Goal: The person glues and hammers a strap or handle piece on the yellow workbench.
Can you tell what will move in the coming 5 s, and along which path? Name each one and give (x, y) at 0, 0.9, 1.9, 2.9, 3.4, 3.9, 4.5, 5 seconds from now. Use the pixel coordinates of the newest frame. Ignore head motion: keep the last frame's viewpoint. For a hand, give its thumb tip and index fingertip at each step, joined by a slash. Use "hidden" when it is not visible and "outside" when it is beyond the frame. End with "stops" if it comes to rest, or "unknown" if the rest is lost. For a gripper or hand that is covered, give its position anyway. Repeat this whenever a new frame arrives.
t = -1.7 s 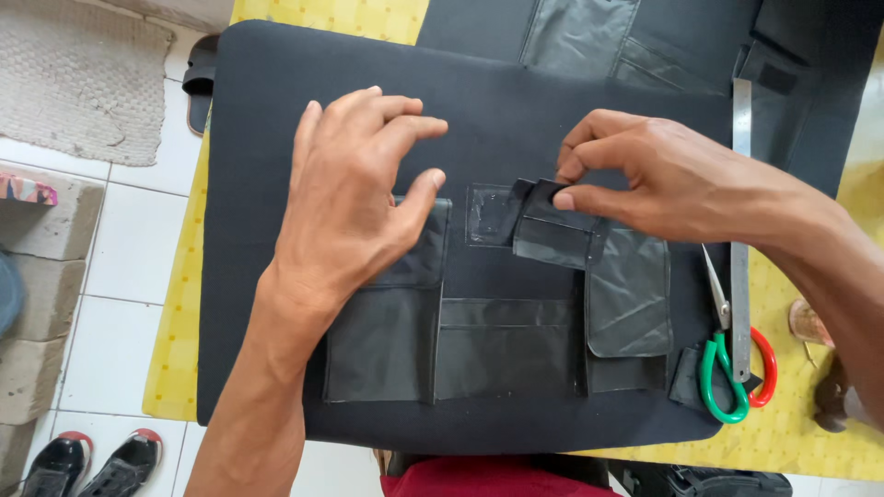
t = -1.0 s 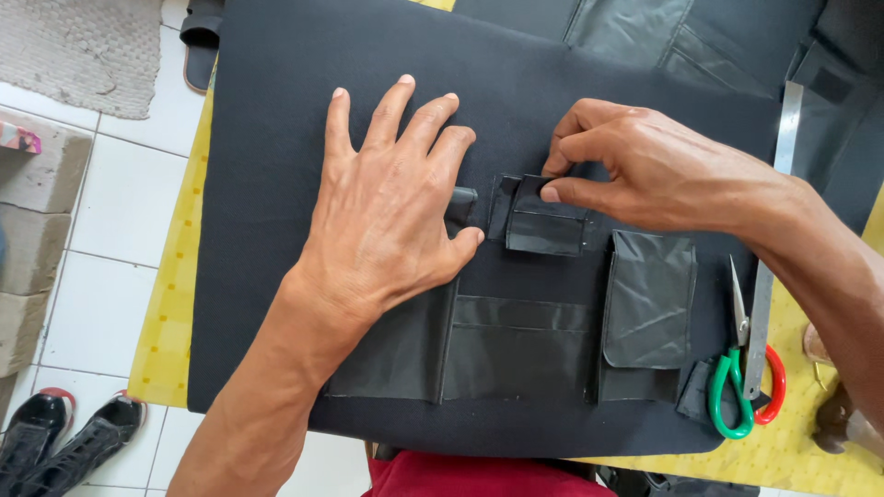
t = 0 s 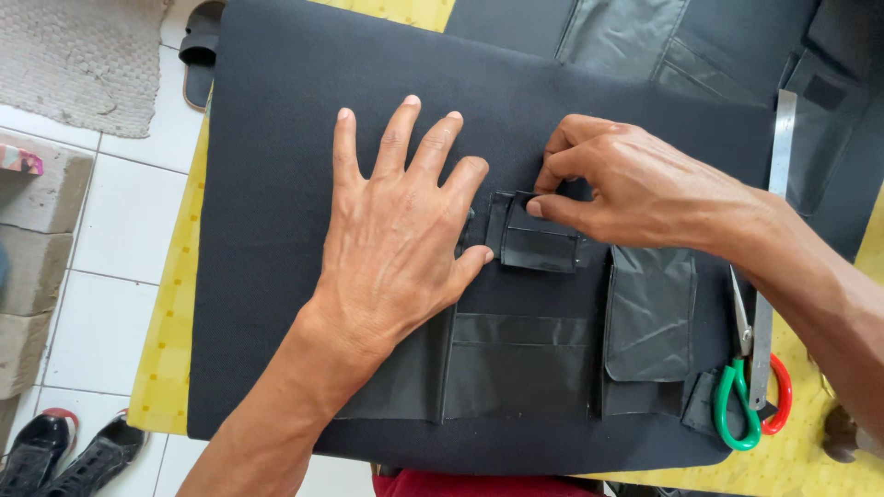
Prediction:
small black leather pocket piece: (541, 233) (544, 229) (551, 229) (559, 231) stops
left hand: (482, 263)/(472, 181) (486, 264)/(485, 210) (487, 267)/(499, 207) (489, 269)/(507, 206) (488, 268)/(506, 205) (482, 274)/(504, 205) (509, 263)/(512, 216) (504, 261)/(513, 214)
right hand: (535, 216)/(547, 213) (528, 213)/(545, 212) (618, 235)/(623, 215) (596, 266)/(603, 267) stops

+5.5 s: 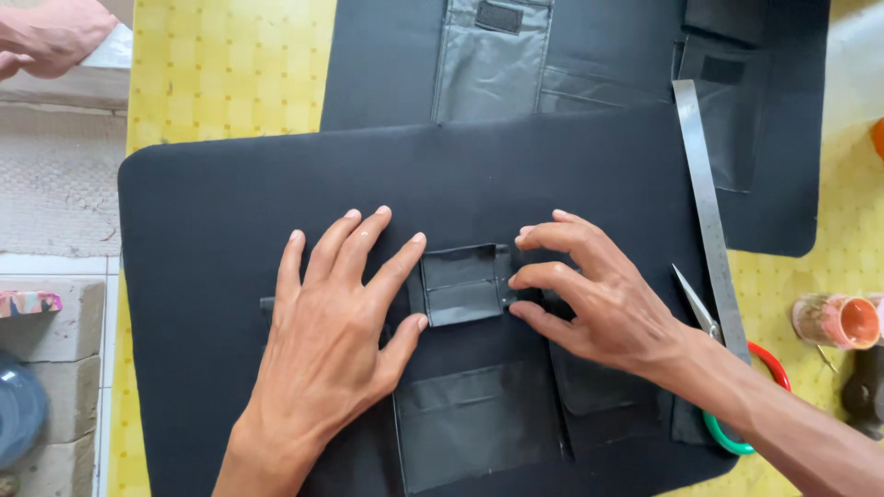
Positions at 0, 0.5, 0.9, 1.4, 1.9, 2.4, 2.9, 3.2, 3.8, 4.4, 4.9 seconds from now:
left hand: (418, 326)/(421, 246) (416, 321)/(438, 277) (419, 316)/(438, 276) (421, 319)/(412, 257) (414, 288)/(406, 271) (422, 350)/(419, 286) (448, 305)/(438, 309) (450, 311)/(430, 319) (454, 324)/(439, 310) (447, 325)/(438, 312) (404, 346)/(399, 297)
right hand: (514, 312)/(518, 288) (513, 305)/(518, 275) (513, 307)/(518, 276) (513, 305)/(520, 287) (515, 314)/(518, 308) (510, 318)/(518, 316) (509, 326)/(514, 313) (497, 310)/(517, 306) (511, 310)/(543, 288) (505, 255)/(525, 217) (527, 309)/(516, 302)

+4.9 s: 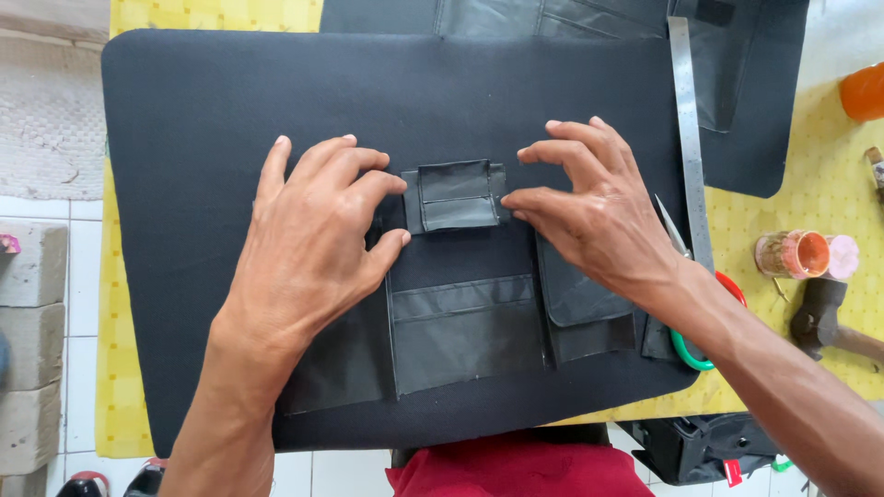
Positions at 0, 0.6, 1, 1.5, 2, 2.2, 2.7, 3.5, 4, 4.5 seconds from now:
left hand: (402, 247)/(398, 197) (385, 215)/(389, 193) (409, 226)/(408, 192) (413, 235)/(406, 190) (406, 234)/(406, 188) (425, 236)/(403, 192) (428, 221)/(415, 173) (426, 215)/(419, 220) (429, 191)/(430, 168) (427, 179)/(432, 173)
right hand: (520, 219)/(510, 209) (499, 225)/(497, 188) (499, 220)/(495, 176) (501, 227)/(500, 178) (501, 229)/(500, 180) (500, 228)/(500, 179) (502, 226)/(502, 179) (500, 227)/(504, 179) (500, 228)/(502, 153) (501, 229)/(495, 149)

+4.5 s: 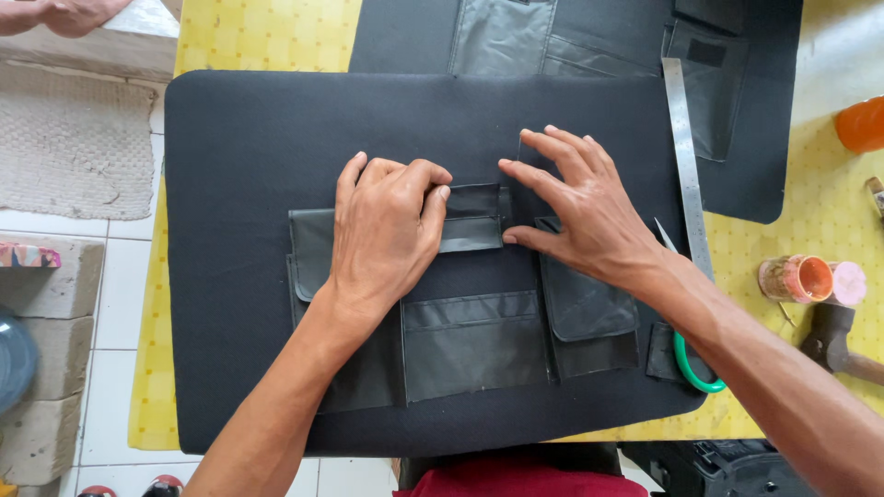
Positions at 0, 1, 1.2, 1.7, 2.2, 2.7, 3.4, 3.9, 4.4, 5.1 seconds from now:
left hand: (441, 198)/(446, 193) (432, 226)/(441, 226) (435, 231)/(439, 231) (432, 243)/(440, 236) (447, 212)/(441, 213) (441, 212)/(443, 204) (444, 217)/(443, 209) (446, 214)/(442, 210) (444, 210)/(443, 209) (454, 232)/(466, 207)
right hand: (509, 247)/(503, 173) (499, 225)/(500, 222) (496, 234)/(500, 231) (496, 239)/(503, 234) (506, 200)/(505, 195) (505, 201)/(506, 209) (501, 205)/(499, 209) (494, 208)/(503, 206) (491, 207)/(505, 207) (493, 203)/(509, 200)

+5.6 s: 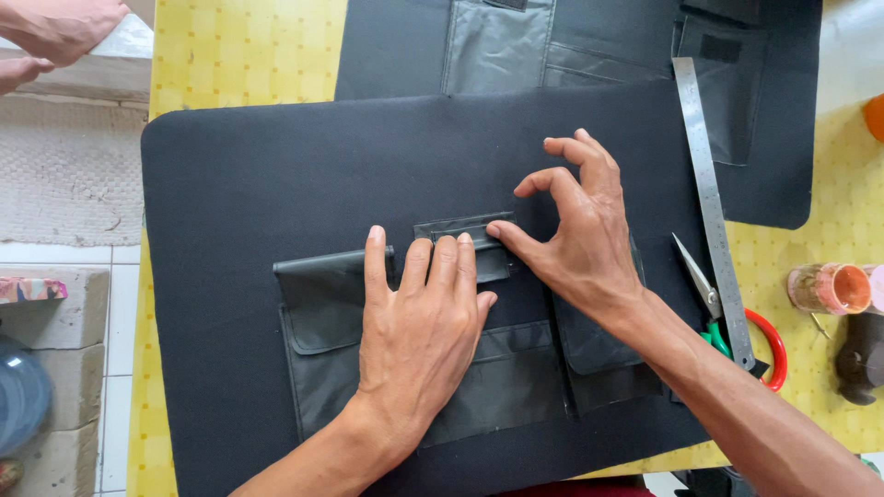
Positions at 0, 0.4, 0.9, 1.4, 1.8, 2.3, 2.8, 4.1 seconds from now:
left hand: (488, 305)/(465, 241) (502, 307)/(479, 240) (501, 304)/(475, 243) (446, 256)/(461, 249) (468, 300)/(458, 279) (447, 275)/(448, 275) (403, 253)/(437, 230) (432, 237)/(431, 240)
right hand: (496, 233)/(525, 204) (505, 234)/(530, 200) (501, 236)/(525, 186) (500, 239)/(523, 174) (496, 236)/(522, 173) (498, 237)/(520, 175) stops

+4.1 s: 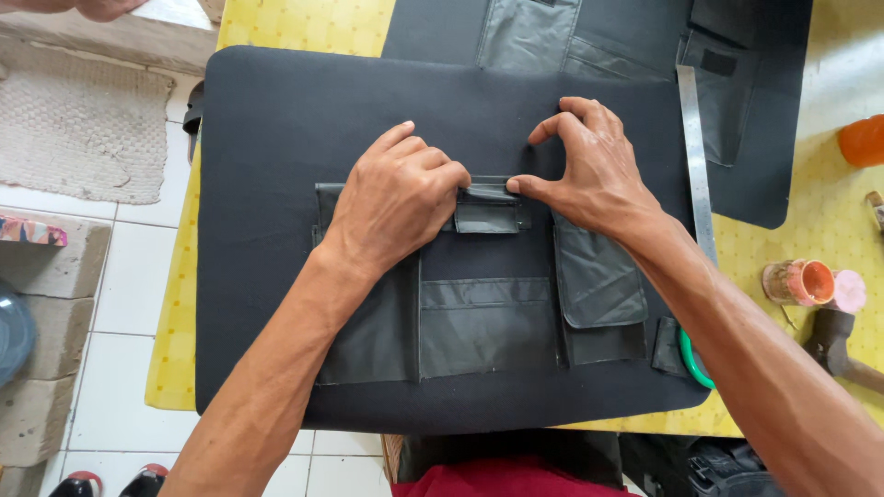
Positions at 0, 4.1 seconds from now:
small black leather pocket piece: (486, 208) (781, 474)
left hand: (457, 187)/(455, 190) (287, 467)/(241, 467)

